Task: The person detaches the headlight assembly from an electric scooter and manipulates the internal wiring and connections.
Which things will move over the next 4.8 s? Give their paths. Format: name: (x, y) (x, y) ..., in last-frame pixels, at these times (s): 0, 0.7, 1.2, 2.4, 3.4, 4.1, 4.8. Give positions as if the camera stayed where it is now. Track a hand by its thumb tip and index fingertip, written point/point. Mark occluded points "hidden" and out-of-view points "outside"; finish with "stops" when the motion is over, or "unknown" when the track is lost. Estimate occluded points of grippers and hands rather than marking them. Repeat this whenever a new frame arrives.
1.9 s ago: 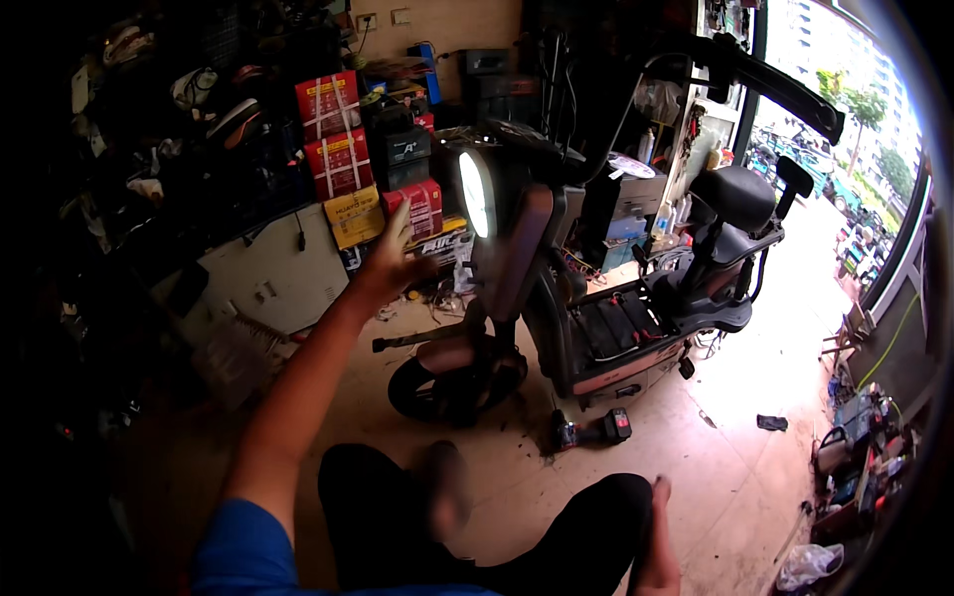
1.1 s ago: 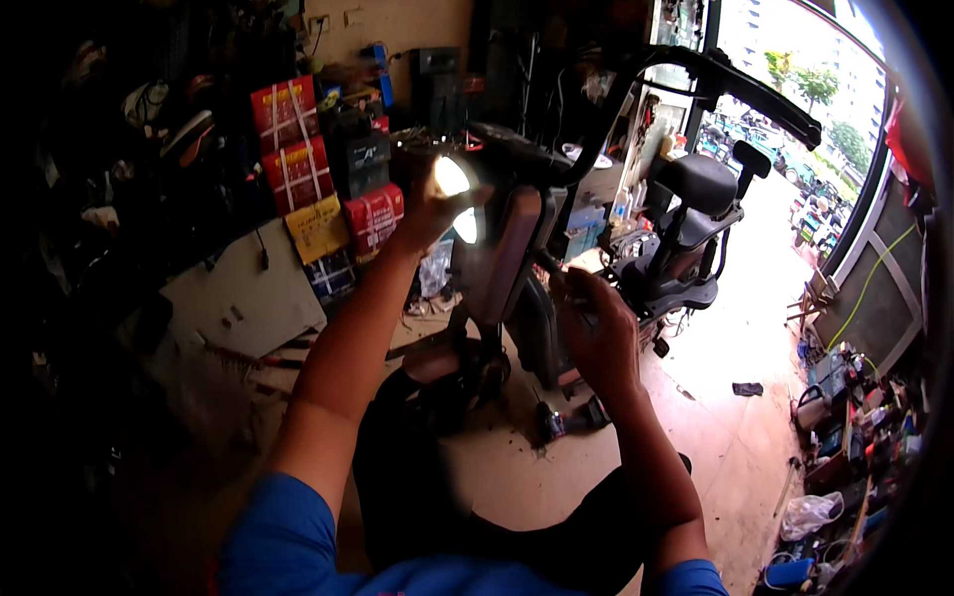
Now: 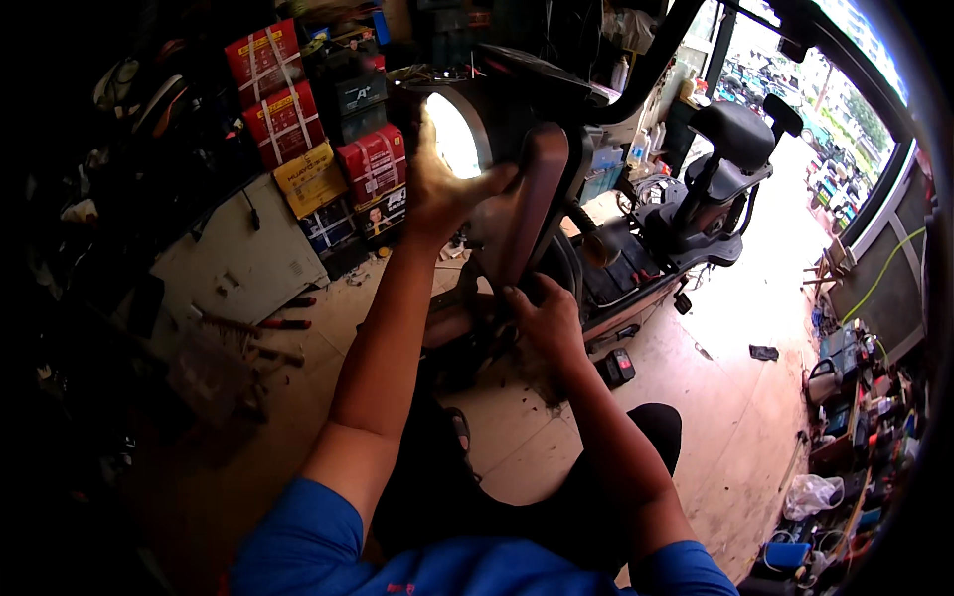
headlight assembly with brown front panel: (495, 179) (488, 168) (485, 172) (419, 170) (499, 172) (504, 172) (502, 164)
screwdriver with dark red handle: hidden hidden hidden (646, 462) (709, 416) (732, 404) hidden
left hand: (511, 171)/(451, 102) (402, 135)/(440, 113) (456, 164)/(468, 171) (406, 146)/(394, 154) (517, 177)/(439, 119) (526, 178)/(437, 118) (530, 178)/(438, 116)
right hand: (513, 291)/(529, 277) (543, 154)/(562, 125) (501, 163)/(536, 115) (637, 469)/(641, 477) (714, 425)/(727, 421) (705, 426)/(709, 411) (569, 361)/(569, 364)

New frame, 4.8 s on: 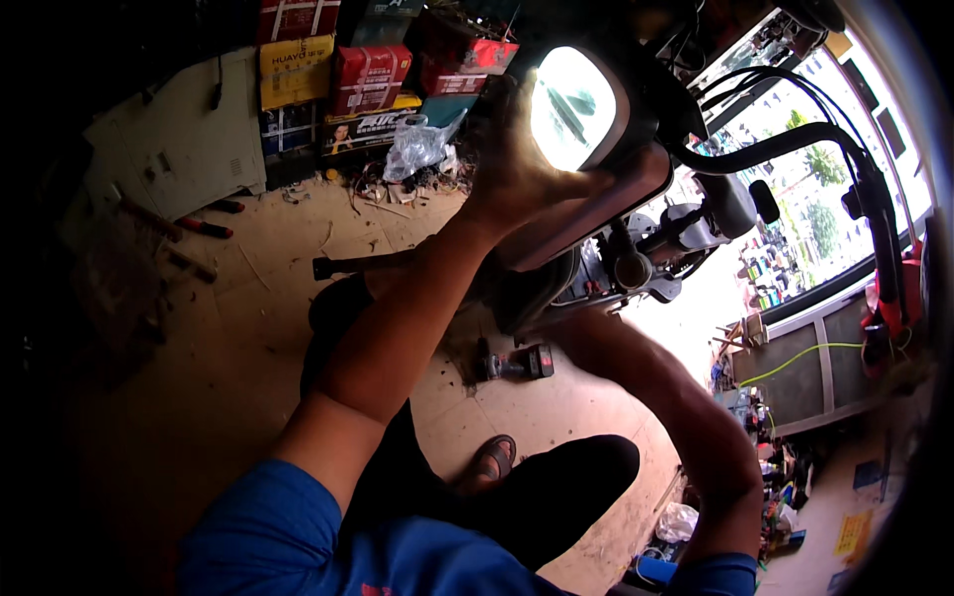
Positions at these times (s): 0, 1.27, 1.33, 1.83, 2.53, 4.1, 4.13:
headlight assembly with brown front panel: (581, 156) (582, 173) (563, 160) (567, 155) (572, 155) (558, 167) (553, 166)
screwdriver with dark red handle: hidden (557, 355) (516, 342) (503, 347) (486, 301) (454, 71) (455, 76)
left hand: (603, 184)/(535, 73) (597, 180)/(537, 71) (591, 176)/(533, 69) (590, 172)/(554, 73) (584, 167)/(566, 87) (652, 183)/(547, 90) (651, 178)/(546, 89)
right hand: (551, 366)/(546, 368) (528, 371)/(526, 361) (514, 368)/(510, 360) (508, 339)/(502, 320) (488, 303)/(479, 293) (487, 68)/(475, 65) (489, 70)/(482, 69)

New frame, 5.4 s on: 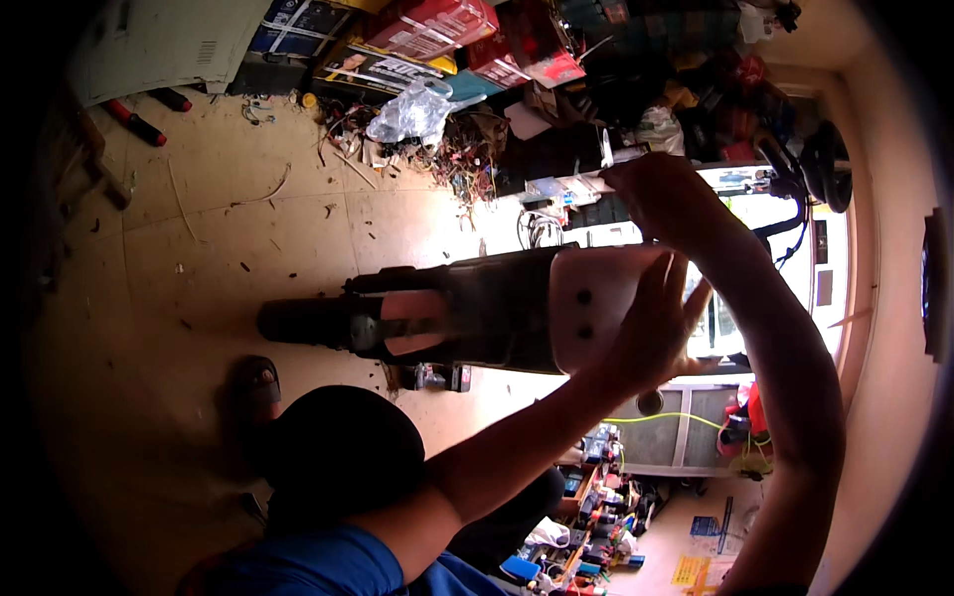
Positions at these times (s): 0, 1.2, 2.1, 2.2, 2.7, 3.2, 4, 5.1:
headlight assembly with brown front panel: (641, 310) (682, 327) (687, 332) (689, 337) (664, 315) (663, 316) (638, 288) (632, 282)
screwdriver with dark red handle: (614, 176) (638, 434) (513, 435) (516, 448) (596, 474) (563, 474) (597, 460) (509, 442)
left hand: (706, 368)/(706, 279) (684, 344)/(723, 245) (707, 349)/(744, 255) (710, 351)/(745, 265) (677, 349)/(691, 221) (672, 346)/(692, 229) (628, 276)/(571, 256) (622, 290)/(586, 280)
right hand: (630, 217)/(626, 213) (619, 450)/(615, 440) (500, 459)/(505, 449) (508, 468)/(514, 457) (605, 449)/(615, 448) (586, 435)/(608, 429) (606, 424)/(619, 416) (498, 455)/(488, 449)

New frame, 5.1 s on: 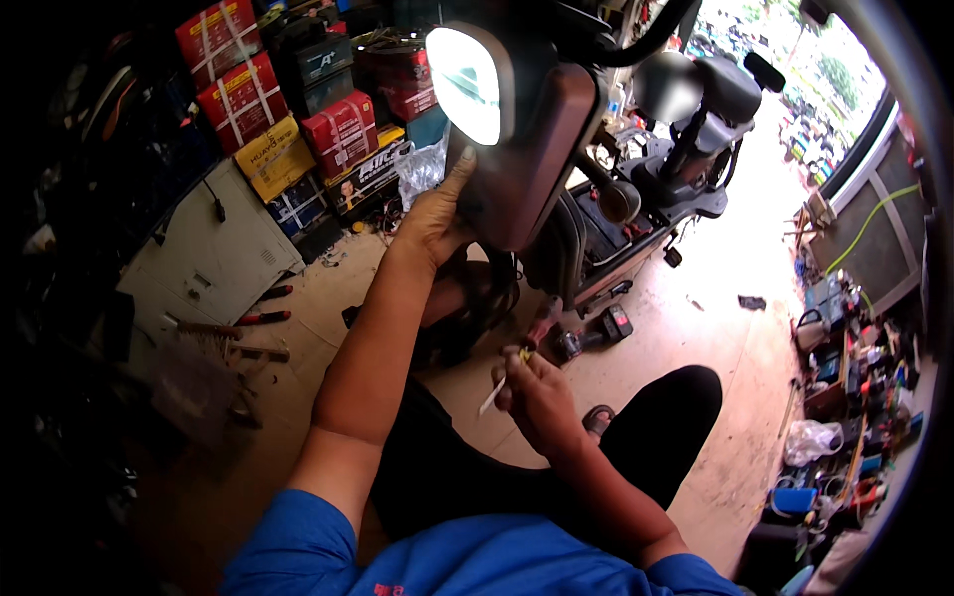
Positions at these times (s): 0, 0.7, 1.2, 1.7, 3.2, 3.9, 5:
headlight assembly with brown front panel: (504, 131) (493, 126) (496, 126) (505, 126) (532, 344) (505, 316) (513, 340)
screwdriver with dark red handle: (531, 343) (535, 322) (503, 273) (496, 281) (662, 343) (615, 423) (615, 423)
left hand: (469, 152)/(488, 168) (469, 150)/(484, 167) (472, 150)/(488, 166) (459, 146)/(477, 162) (425, 350)/(473, 343) (423, 333)/(440, 324) (417, 329)/(413, 312)
right hand: (514, 359)/(508, 358) (522, 292)/(502, 286) (493, 276)/(469, 281) (482, 283)/(463, 291) (640, 389)/(636, 386) (617, 429)/(623, 427) (684, 377)/(681, 366)

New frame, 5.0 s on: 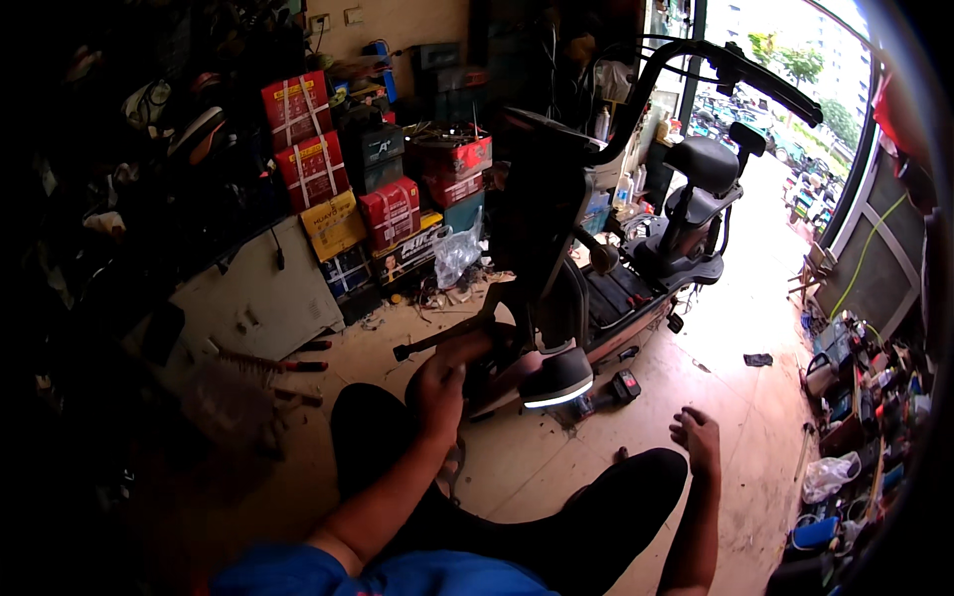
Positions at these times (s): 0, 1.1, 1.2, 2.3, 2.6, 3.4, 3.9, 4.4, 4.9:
left hand: (460, 360)/(456, 350) (513, 226)/(518, 219) (517, 227)/(523, 218) (522, 231)/(530, 217) (519, 228)/(532, 228) (521, 219)/(528, 222) (520, 210)/(530, 214) (521, 218)/(534, 208) (525, 203)/(537, 209)
right hand: (685, 414)/(683, 408) (563, 295)/(559, 270) (555, 258)/(555, 235) (545, 240)/(538, 244) (544, 241)/(538, 242) (535, 252)/(532, 251) (550, 248)/(551, 237) (535, 242)/(538, 235) (548, 231)/(542, 236)

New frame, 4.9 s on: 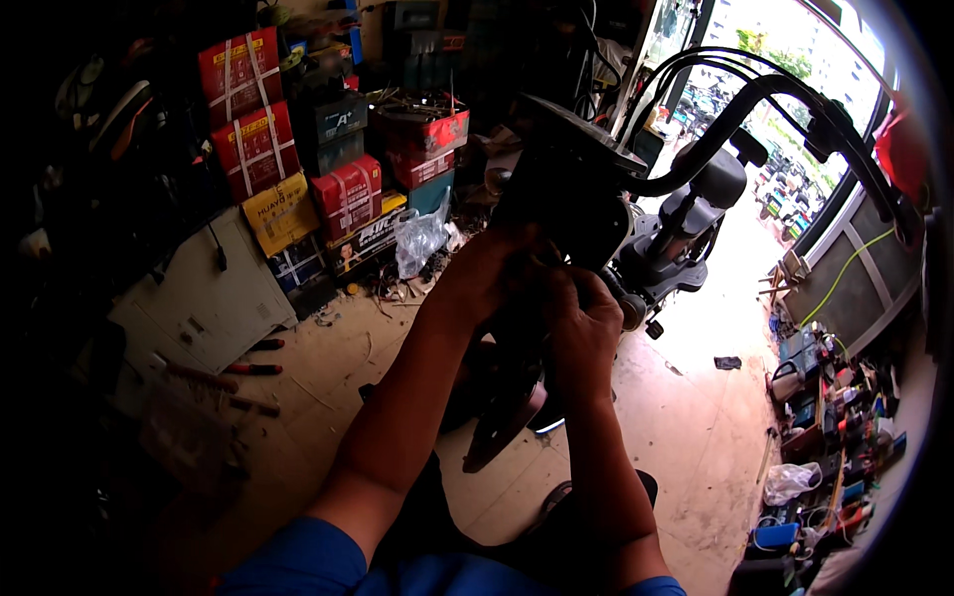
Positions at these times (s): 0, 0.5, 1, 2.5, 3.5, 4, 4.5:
bundle of scooter wires with connectors: (549, 259) (554, 264) (529, 269) (539, 265) (552, 268) (542, 274) (538, 278)
left hand: (529, 225)/(541, 232) (529, 227)/(544, 230) (534, 225)/(543, 230) (545, 232)/(545, 244) (547, 222)/(548, 240) (541, 256)/(557, 230) (524, 268)/(531, 253)
right hand: (561, 273)/(550, 274) (570, 278)/(556, 273) (518, 300)/(519, 280) (546, 281)/(544, 303) (560, 278)/(546, 304) (535, 298)/(535, 304) (536, 293)/(537, 300)

